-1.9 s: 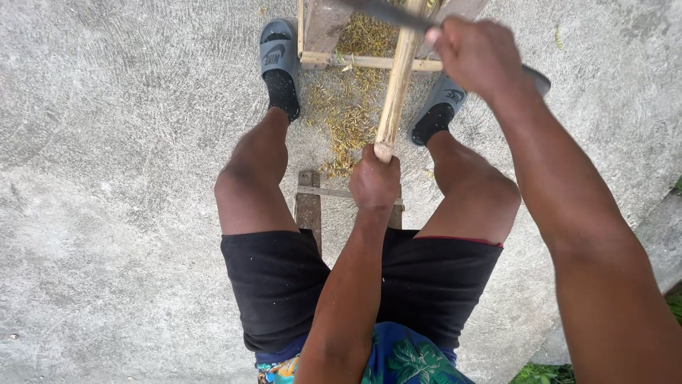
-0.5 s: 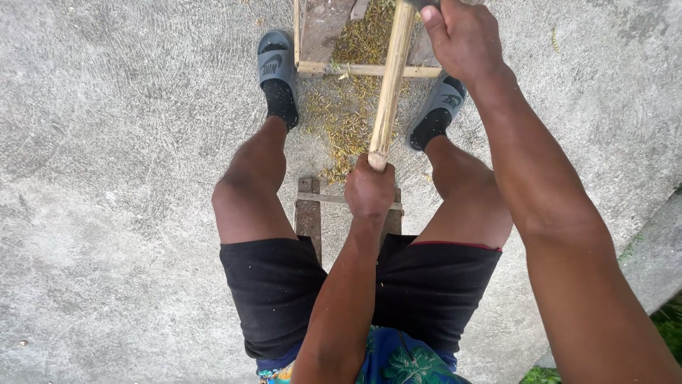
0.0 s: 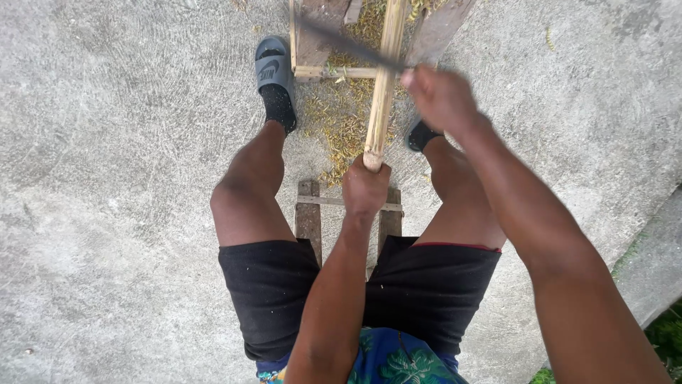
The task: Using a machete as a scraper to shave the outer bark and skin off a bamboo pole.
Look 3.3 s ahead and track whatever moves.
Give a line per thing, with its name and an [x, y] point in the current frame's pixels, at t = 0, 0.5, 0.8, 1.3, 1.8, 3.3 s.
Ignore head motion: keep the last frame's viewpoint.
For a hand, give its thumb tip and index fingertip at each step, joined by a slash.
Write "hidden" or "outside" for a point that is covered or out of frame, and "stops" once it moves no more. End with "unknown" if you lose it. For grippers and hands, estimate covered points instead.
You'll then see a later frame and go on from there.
dark steel machete: [386, 63] [394, 47] [400, 36] [382, 61] [419, 10] [423, 10]
right hand: [403, 81]/[420, 98] outside/[443, 5] [415, 56]/[432, 74] [398, 75]/[419, 87] [422, 24]/[438, 44] [426, 16]/[437, 28]

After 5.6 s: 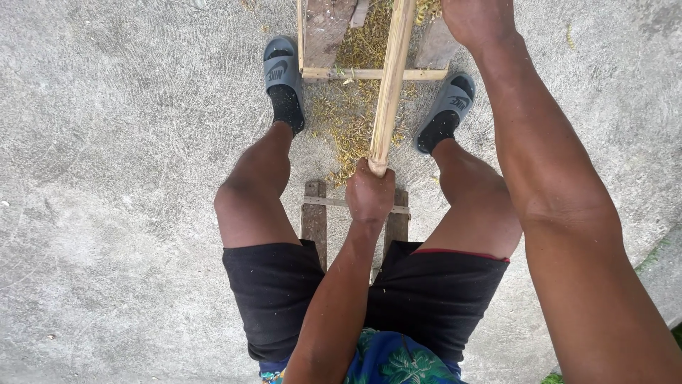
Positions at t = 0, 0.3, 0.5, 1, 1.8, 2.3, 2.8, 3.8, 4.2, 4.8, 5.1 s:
dark steel machete: hidden hidden [420, 13] [412, 59] [414, 144] [408, 160] [408, 157] [428, 29] [426, 29] [416, 81] [430, 20]
pale bamboo pole: [392, 81] [393, 81] [392, 84] [396, 84] [408, 66] stops
left hand: [388, 172]/[378, 169] [389, 171]/[378, 169] [387, 172]/[375, 167] [393, 174]/[382, 169] [370, 154]/[353, 130] [353, 153]/[330, 145] [350, 138]/[334, 142] [346, 12]/[339, 15] [348, 3]/[338, 14] [345, 57]/[339, 56] outside/[339, 2]

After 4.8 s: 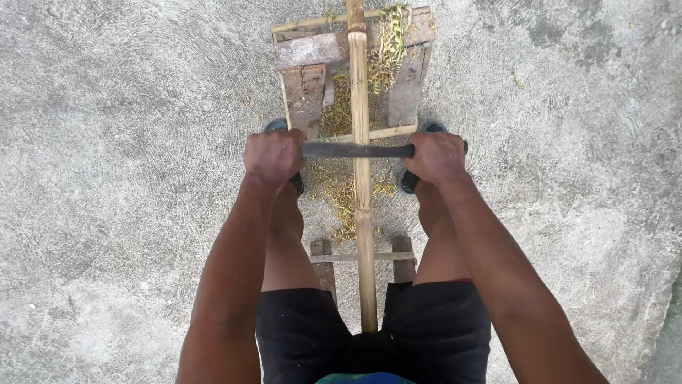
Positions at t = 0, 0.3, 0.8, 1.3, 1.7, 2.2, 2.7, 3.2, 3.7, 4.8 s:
dark steel machete: [364, 151] [364, 105] [365, 105] [369, 176] [358, 90] [361, 188] [361, 183] [355, 136] [358, 184] [360, 198]
left hand: [301, 144]/[297, 144] [297, 99]/[290, 106] [297, 102]/[289, 113] [309, 178]/[305, 183] [288, 97]/[284, 110] [298, 182]/[294, 187] [303, 183]/[295, 184] [296, 125]/[285, 133] [296, 173]/[289, 182] [299, 186]/[293, 197]
right hand: [408, 156]/[411, 151] [411, 112]/[416, 113] [412, 107]/[420, 109] [410, 173]/[422, 173] [406, 87]/[416, 89] [402, 186]/[411, 192] [399, 190]/[407, 189] [401, 143]/[407, 141] [400, 186]/[407, 184] [401, 189]/[406, 188]

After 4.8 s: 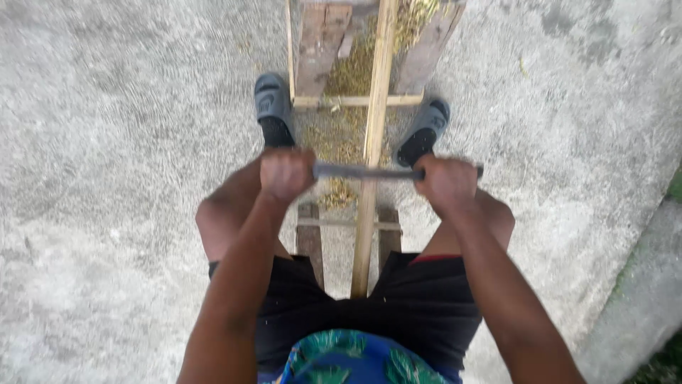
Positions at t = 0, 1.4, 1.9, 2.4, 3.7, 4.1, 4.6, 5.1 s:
dark steel machete: [375, 174] [372, 194] [385, 138] [369, 156] [370, 104] [377, 100] [354, 180] [377, 105]
left hand: [311, 155]/[302, 165] [310, 174]/[299, 184] [377, 209]/[339, 178] [372, 222]/[359, 220] [369, 219]/[357, 215] [371, 218]/[358, 218] [371, 217]/[358, 218] [372, 217]/[365, 218]
right hand: [420, 169]/[424, 168] [416, 193]/[421, 193] [406, 165]/[418, 164] [390, 173]/[402, 180] [390, 127]/[406, 137] [402, 126]/[413, 142] [378, 189]/[397, 189] [397, 132]/[406, 146]

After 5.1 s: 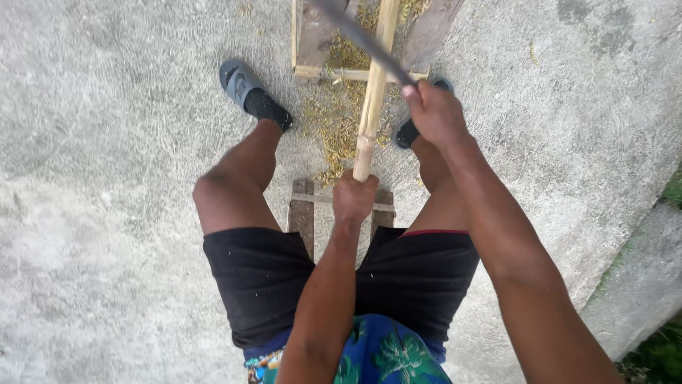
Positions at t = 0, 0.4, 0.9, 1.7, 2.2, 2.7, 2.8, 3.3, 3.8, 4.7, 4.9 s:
dark steel machete: [386, 60] [392, 59] [359, 133] [366, 114] [390, 63] [357, 141] [382, 87] [375, 100] [362, 132] [386, 73] [379, 92]
left hand: [372, 178]/[364, 181] [378, 175]/[362, 177] [384, 183]/[378, 185] [375, 181]/[365, 178] stops
right hand: [404, 89]/[412, 107] [409, 90]/[413, 108] [390, 133]/[402, 142] [390, 134]/[405, 143] [403, 108]/[413, 123] [384, 141]/[398, 149] [401, 112]/[412, 124] [399, 123]/[407, 134] [387, 147]/[398, 152] [410, 103]/[419, 115] [404, 115]/[414, 124]

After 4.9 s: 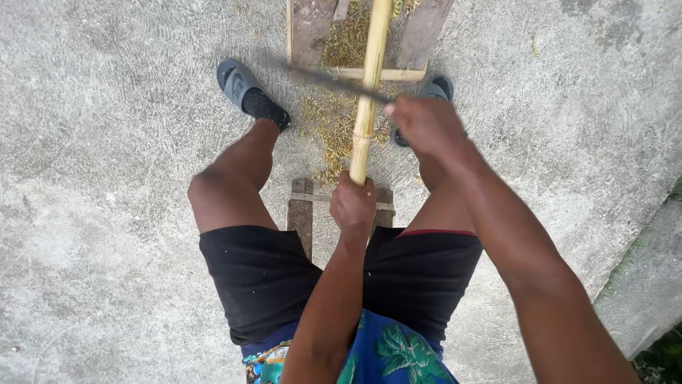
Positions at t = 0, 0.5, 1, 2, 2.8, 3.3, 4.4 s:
dark steel machete: [364, 92] [374, 66] [351, 123] [380, 26] [382, 58] [359, 123] [366, 113]
right hand: [390, 114]/[402, 123] [395, 97]/[406, 113] [374, 132]/[397, 141] [392, 54]/[408, 70] [404, 87]/[413, 104] [387, 136]/[405, 144] [387, 134]/[406, 144]

